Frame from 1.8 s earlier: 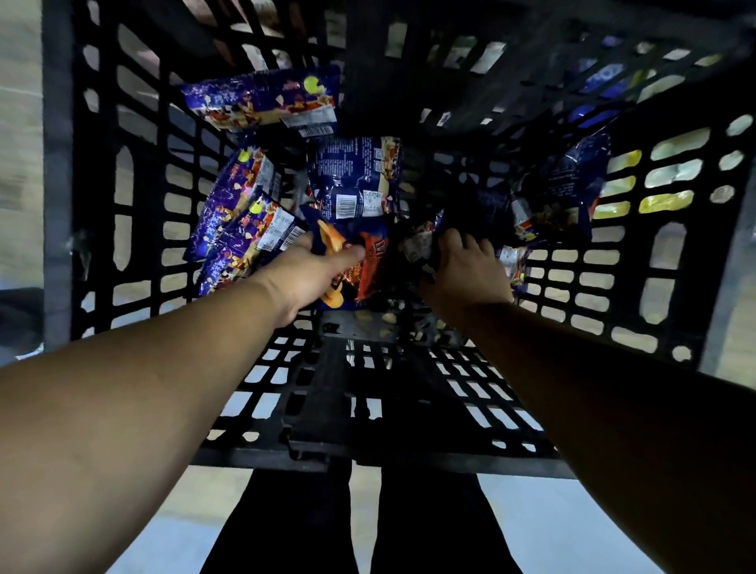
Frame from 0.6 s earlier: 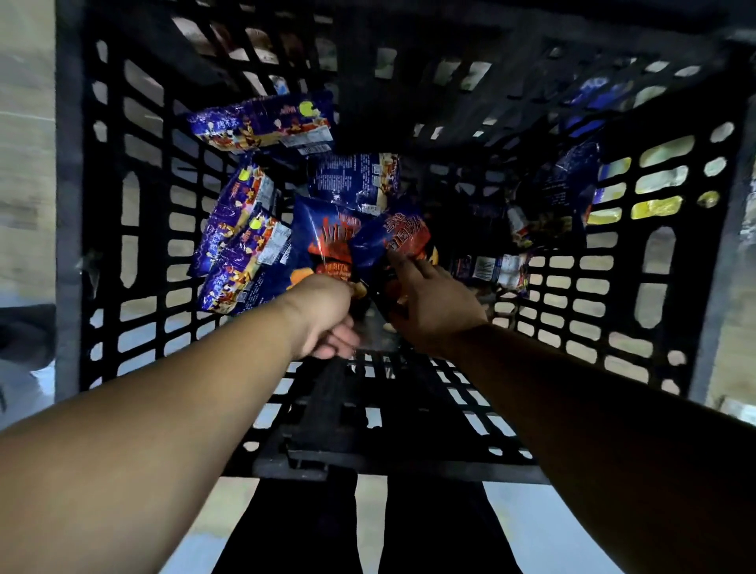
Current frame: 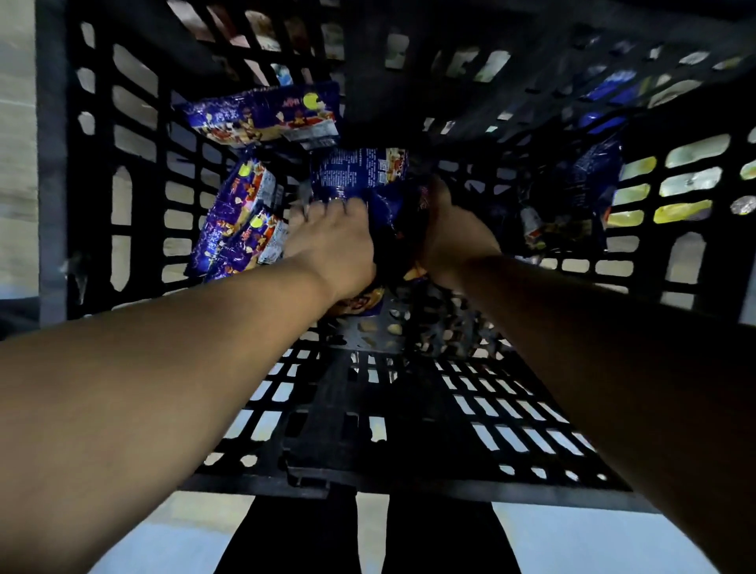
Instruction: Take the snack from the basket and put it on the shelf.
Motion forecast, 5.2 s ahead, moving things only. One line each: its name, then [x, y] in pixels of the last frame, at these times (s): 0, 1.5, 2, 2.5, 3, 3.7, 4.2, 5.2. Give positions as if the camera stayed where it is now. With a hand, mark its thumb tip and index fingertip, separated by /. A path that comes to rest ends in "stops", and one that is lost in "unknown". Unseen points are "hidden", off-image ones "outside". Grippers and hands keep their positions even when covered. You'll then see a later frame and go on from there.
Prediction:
blue chip bag: [345, 258] [340, 217] hidden hidden hidden hidden hidden hidden
blue chip bag: [408, 231] [554, 209] hidden hidden hidden hidden hidden hidden
left hand: [368, 253]/[351, 209] [417, 211]/[356, 68] unknown
right hand: [422, 237]/[429, 169] [562, 231]/[593, 133] unknown

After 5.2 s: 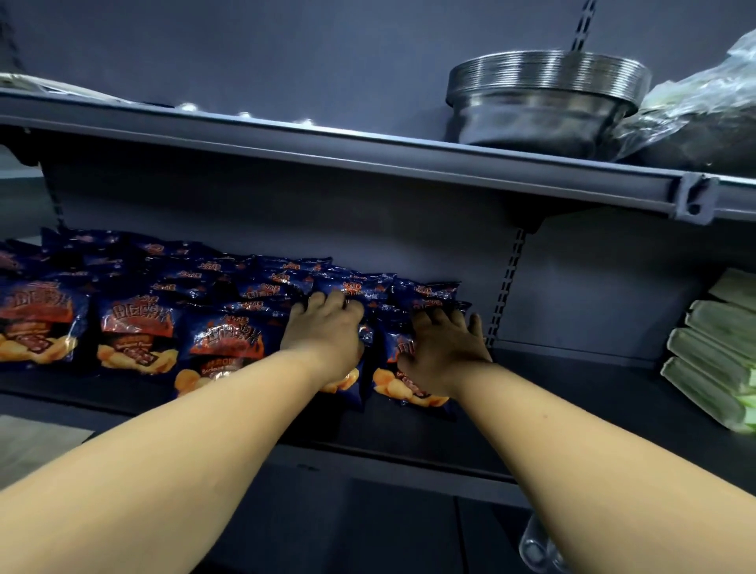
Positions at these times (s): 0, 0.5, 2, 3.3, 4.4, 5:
left hand: [358, 332]/[358, 305] [345, 369]/[338, 341] outside outside outside outside
right hand: [396, 346]/[412, 303] [364, 383]/[386, 343] outside outside outside outside

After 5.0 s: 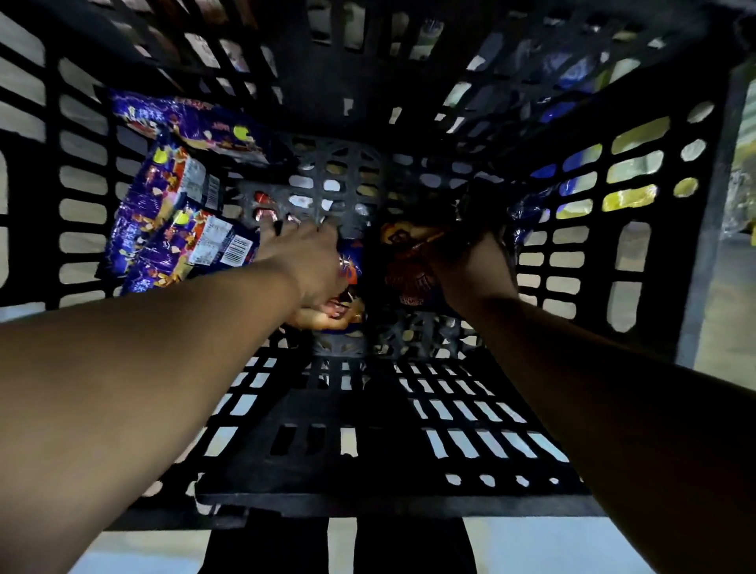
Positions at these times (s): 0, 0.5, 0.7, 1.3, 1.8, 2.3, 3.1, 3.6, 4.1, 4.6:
blue chip bag: [331, 282] [313, 298] [298, 283] [307, 279] [305, 280] [307, 286] [265, 250] hidden hidden hidden
blue chip bag: [419, 263] [410, 256] [396, 232] [408, 295] [386, 259] [406, 270] [755, 306] hidden hidden hidden
left hand: [348, 274]/[324, 229] [336, 287]/[314, 242] [321, 270]/[295, 229] [304, 255]/[317, 221] [316, 273]/[310, 231] [322, 277]/[313, 235] [341, 206]/[300, 55] unknown
right hand: [416, 243]/[431, 237] [392, 256]/[404, 256] [393, 238]/[427, 217] [397, 277]/[393, 262] [368, 262]/[398, 231] [403, 282]/[416, 220] [593, 256]/[624, 115] unknown

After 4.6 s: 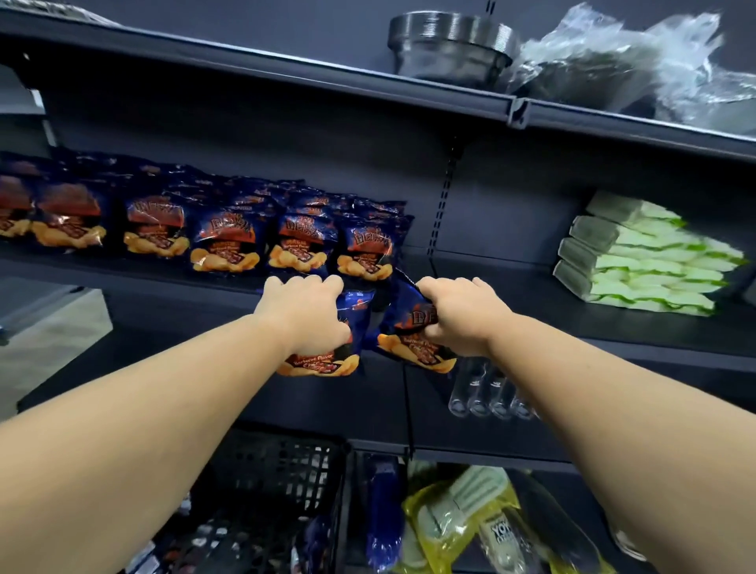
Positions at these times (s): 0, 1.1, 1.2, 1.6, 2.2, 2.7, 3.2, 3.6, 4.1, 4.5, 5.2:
blue chip bag: [325, 335] [436, 271] [443, 267] [450, 261] [443, 243] [430, 241] [432, 241] [434, 240] stops
blue chip bag: [416, 327] [506, 280] [510, 275] [511, 272] [494, 255] [476, 251] [475, 251] [479, 251] [479, 253] [482, 252] [482, 246]
left hand: [346, 320]/[337, 287] [464, 259]/[454, 232] [471, 257]/[459, 230] [475, 252]/[465, 226] [454, 234]/[459, 215] [437, 234]/[440, 212] [429, 227]/[445, 211] [431, 226]/[453, 210] [439, 225]/[456, 204] [455, 225]/[461, 200] [495, 251]/[482, 230]
right hand: [424, 325]/[419, 303] [525, 271]/[516, 248] [527, 266]/[520, 245] [525, 265]/[522, 246] [498, 248]/[498, 225] [479, 245]/[475, 217] [482, 236]/[474, 212] [488, 232]/[479, 213] [489, 235]/[483, 215] [486, 233]/[486, 212] [504, 254]/[509, 236]

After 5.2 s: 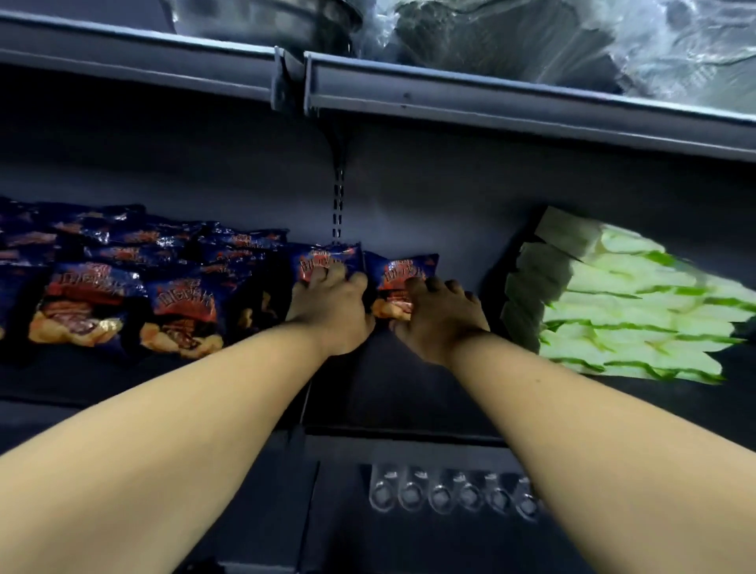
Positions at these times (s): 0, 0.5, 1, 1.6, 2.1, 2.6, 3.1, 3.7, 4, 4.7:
left hand: [375, 311]/[363, 276] [343, 369]/[326, 327] outside outside outside outside outside outside outside outside
right hand: [390, 315]/[406, 285] [364, 374]/[386, 320] [20, 487]/[91, 429] outside outside outside outside outside outside outside

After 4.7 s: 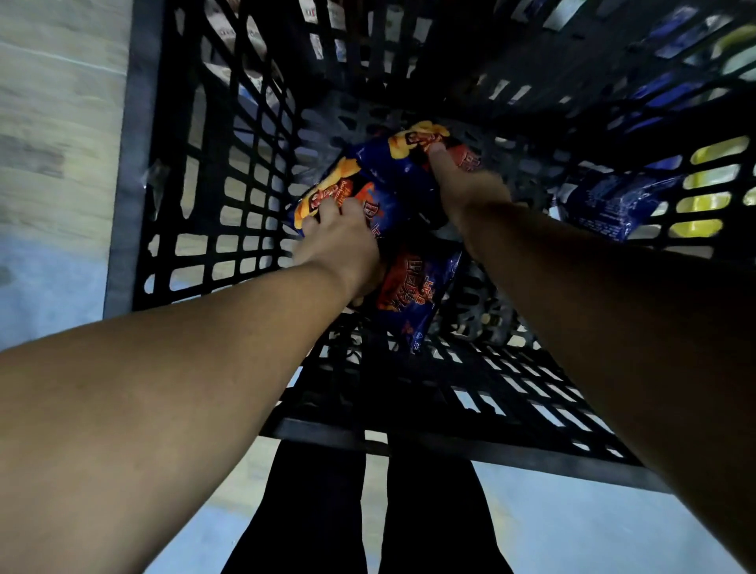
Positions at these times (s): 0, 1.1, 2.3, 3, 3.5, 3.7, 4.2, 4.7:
blue chip bag: [345, 207] [383, 223] [494, 124] hidden hidden hidden hidden hidden
blue chip bag: [423, 163] [495, 196] hidden hidden hidden hidden hidden hidden
left hand: [371, 249]/[349, 204] [390, 241]/[419, 210] [569, 46]/outside unknown
right hand: [434, 141]/[467, 184] [493, 196]/[514, 138] outside unknown

